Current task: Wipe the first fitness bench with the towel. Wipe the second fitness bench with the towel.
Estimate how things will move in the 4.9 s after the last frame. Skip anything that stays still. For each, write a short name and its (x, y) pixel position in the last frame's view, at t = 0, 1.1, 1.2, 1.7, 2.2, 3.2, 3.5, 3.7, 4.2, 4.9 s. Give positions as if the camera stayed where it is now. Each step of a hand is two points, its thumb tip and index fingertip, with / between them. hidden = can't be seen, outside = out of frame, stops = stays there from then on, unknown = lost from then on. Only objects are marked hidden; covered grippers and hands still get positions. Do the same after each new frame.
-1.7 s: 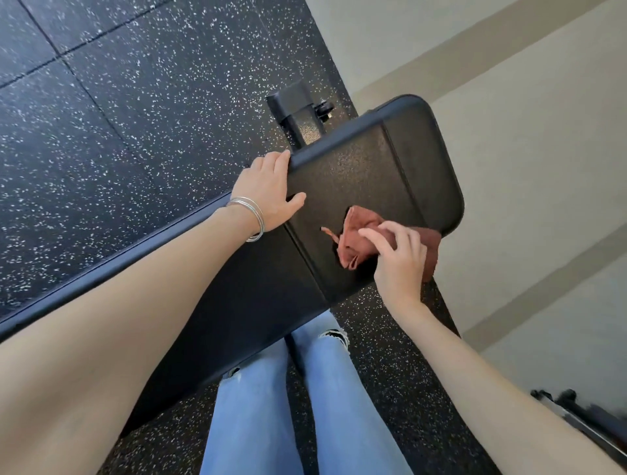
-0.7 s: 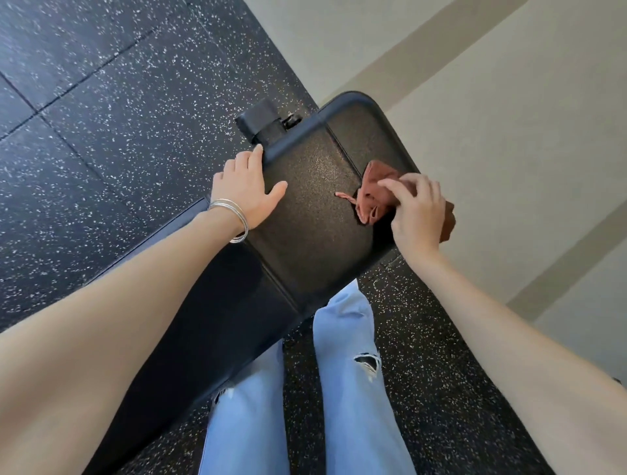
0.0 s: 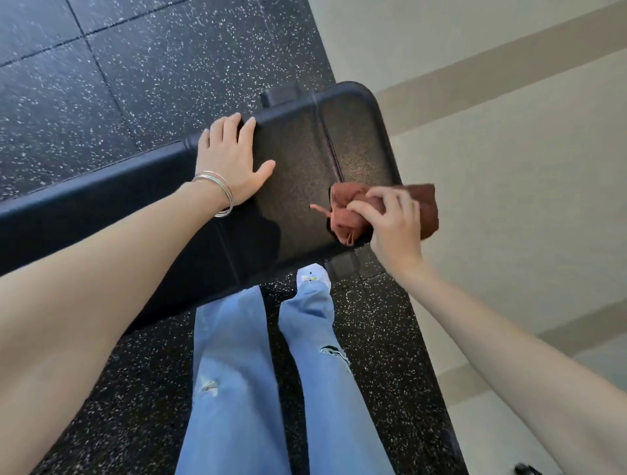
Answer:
reddish-brown towel: (370, 210) (334, 234) (301, 227) (181, 198) (197, 261) outside hidden hidden hidden hidden
left hand: (271, 159)/(248, 116) (170, 216)/(146, 165) (150, 207)/(121, 156) (123, 200)/(92, 164) (111, 227)/(79, 190) outside unknown
right hand: (385, 225)/(358, 208) (335, 259)/(343, 231) (309, 255)/(312, 225) (206, 206)/(180, 183) (224, 273)/(193, 258) outside unknown

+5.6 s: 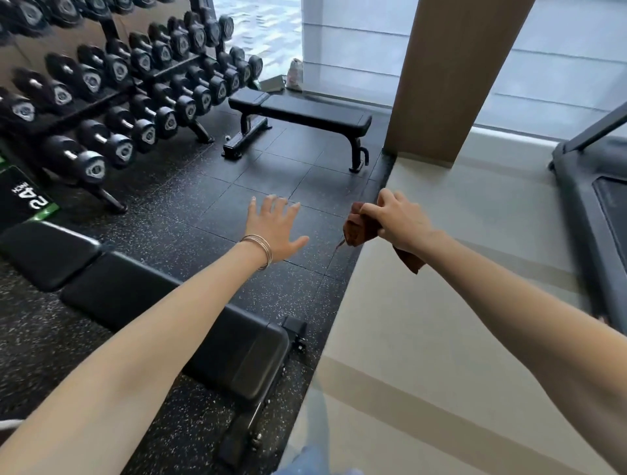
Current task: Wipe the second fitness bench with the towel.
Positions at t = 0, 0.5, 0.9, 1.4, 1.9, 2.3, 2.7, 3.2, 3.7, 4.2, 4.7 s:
reddish-brown towel: (365, 227) (378, 186) (377, 138) (378, 100) (368, 83) (360, 67) (357, 68) (359, 81) (353, 100) (355, 115) (359, 119)
left hand: (307, 234)/(296, 200) (338, 178)/(328, 151) (346, 134)/(338, 113) (355, 97)/(347, 83) (349, 81)/(342, 70) (341, 63)/(337, 52) (339, 62)/(335, 55) (344, 77)/(343, 73) (342, 95)/(342, 93) (347, 111)/(348, 110) (348, 112)/(348, 111)
right hand: (376, 227)/(362, 206) (389, 185)/(377, 169) (384, 139)/(376, 125) (383, 102)/(376, 91) (373, 86)/(366, 76) (364, 68)/(359, 61) (362, 68)/(357, 63) (364, 80)/(359, 78) (358, 100)/(355, 99) (355, 116)/(354, 114) (358, 120)/(358, 118)

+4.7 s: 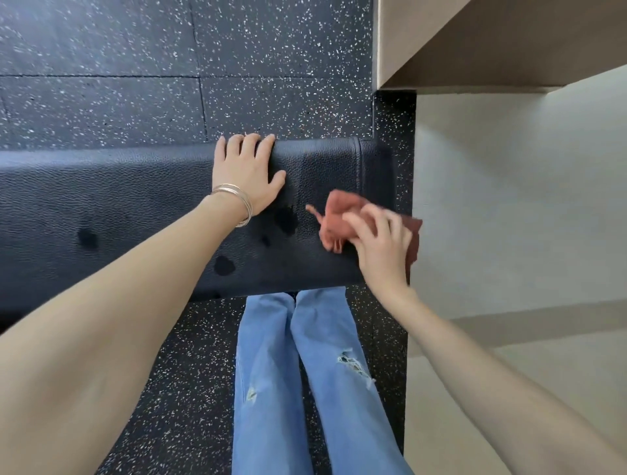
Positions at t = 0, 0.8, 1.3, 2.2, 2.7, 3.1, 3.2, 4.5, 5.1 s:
reddish-brown towel: (353, 223) (356, 242) (344, 162) (235, 244) (225, 226) (352, 166) (339, 170) (324, 143) (270, 197)
left hand: (282, 170)/(267, 134) (284, 171)/(266, 134) (287, 169)/(266, 131) (201, 180)/(197, 138) (181, 177)/(180, 138) (166, 174)/(164, 139) (168, 172)/(164, 140) (158, 176)/(151, 136) (110, 184)/(108, 138)
right hand: (356, 238)/(350, 219) (359, 256)/(346, 241) (349, 178)/(340, 154) (237, 258)/(237, 231) (230, 245)/(226, 218) (355, 184)/(365, 161) (332, 186)/(345, 165) (325, 155)/(340, 136) (269, 214)/(282, 191)

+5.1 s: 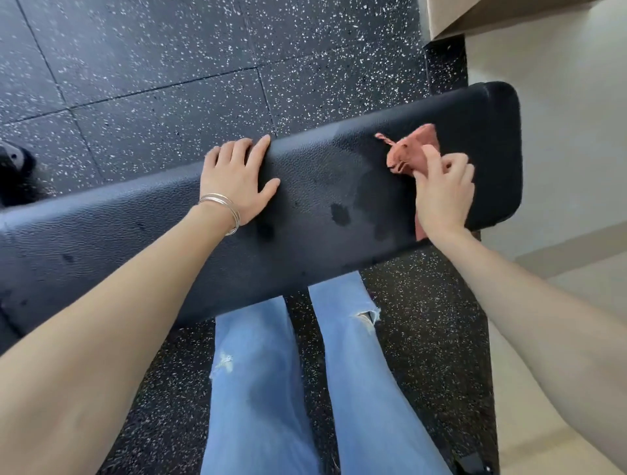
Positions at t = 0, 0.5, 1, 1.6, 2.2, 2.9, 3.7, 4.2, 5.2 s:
reddish-brown towel: (415, 159) (314, 205) (304, 212) (372, 132) (392, 101) (339, 131) (303, 229) (316, 222) (216, 200)
left hand: (274, 177)/(261, 134) (246, 187)/(240, 142) (240, 181)/(239, 142) (233, 172)/(215, 148) (228, 178)/(207, 146) (148, 206)/(127, 169) (131, 212)/(121, 169) (134, 212)/(122, 169) (127, 209)/(114, 172)
right hand: (419, 175)/(428, 150) (317, 223)/(321, 199) (302, 235)/(310, 211) (368, 152)/(383, 126) (397, 109)/(412, 88) (347, 147)/(356, 126) (299, 246)/(313, 224) (319, 243)/(321, 219) (221, 223)/(222, 193)

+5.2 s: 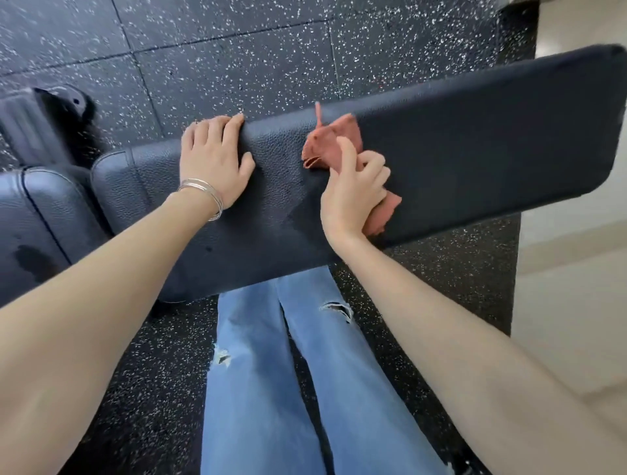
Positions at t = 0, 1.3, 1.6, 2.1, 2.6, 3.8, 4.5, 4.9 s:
reddish-brown towel: (335, 149) (350, 99) (224, 125) (273, 114) (289, 128) (226, 247) (211, 257) (267, 243)
left hand: (245, 152)/(233, 114) (165, 169)/(153, 133) (143, 176)/(131, 134) (135, 180)/(123, 138) (123, 185)/(103, 143) (129, 192)/(95, 146) (128, 192)/(98, 143) (90, 203)/(76, 161)
right hand: (337, 173)/(342, 141) (360, 114)/(373, 88) (230, 151)/(231, 119) (275, 130)/(293, 108) (290, 138)/(310, 116) (226, 269)/(233, 243) (209, 282)/(220, 254) (264, 261)/(279, 244)

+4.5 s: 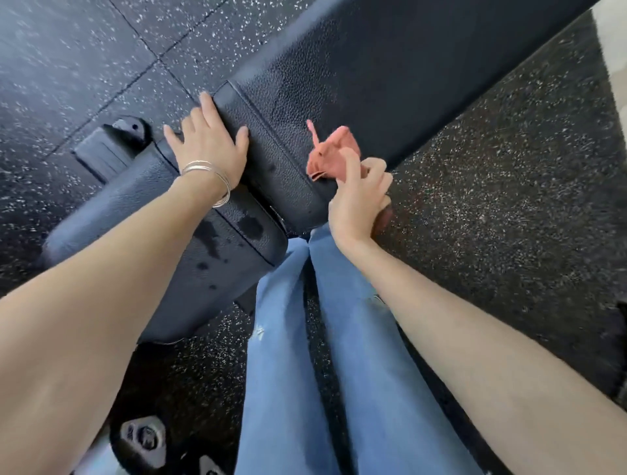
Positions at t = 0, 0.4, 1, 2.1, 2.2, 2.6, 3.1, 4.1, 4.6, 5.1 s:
reddish-brown towel: (336, 161) (383, 121) (372, 78) (306, 42) (305, 40) (243, 57) (233, 98) (287, 206) (218, 129) (227, 128)
left hand: (241, 127)/(199, 92) (215, 152)/(187, 119) (195, 166)/(159, 132) (201, 164)/(165, 117) (202, 164)/(166, 118) (191, 170)/(149, 133) (185, 161)/(146, 142) stops
right hand: (343, 188)/(345, 152) (388, 142)/(397, 115) (381, 94)/(393, 61) (315, 59)/(319, 26) (311, 63)/(318, 25) (264, 71)/(255, 36) (264, 107)/(236, 78) (308, 216)/(280, 195) (246, 134)/(212, 116) (257, 137)/(224, 113)

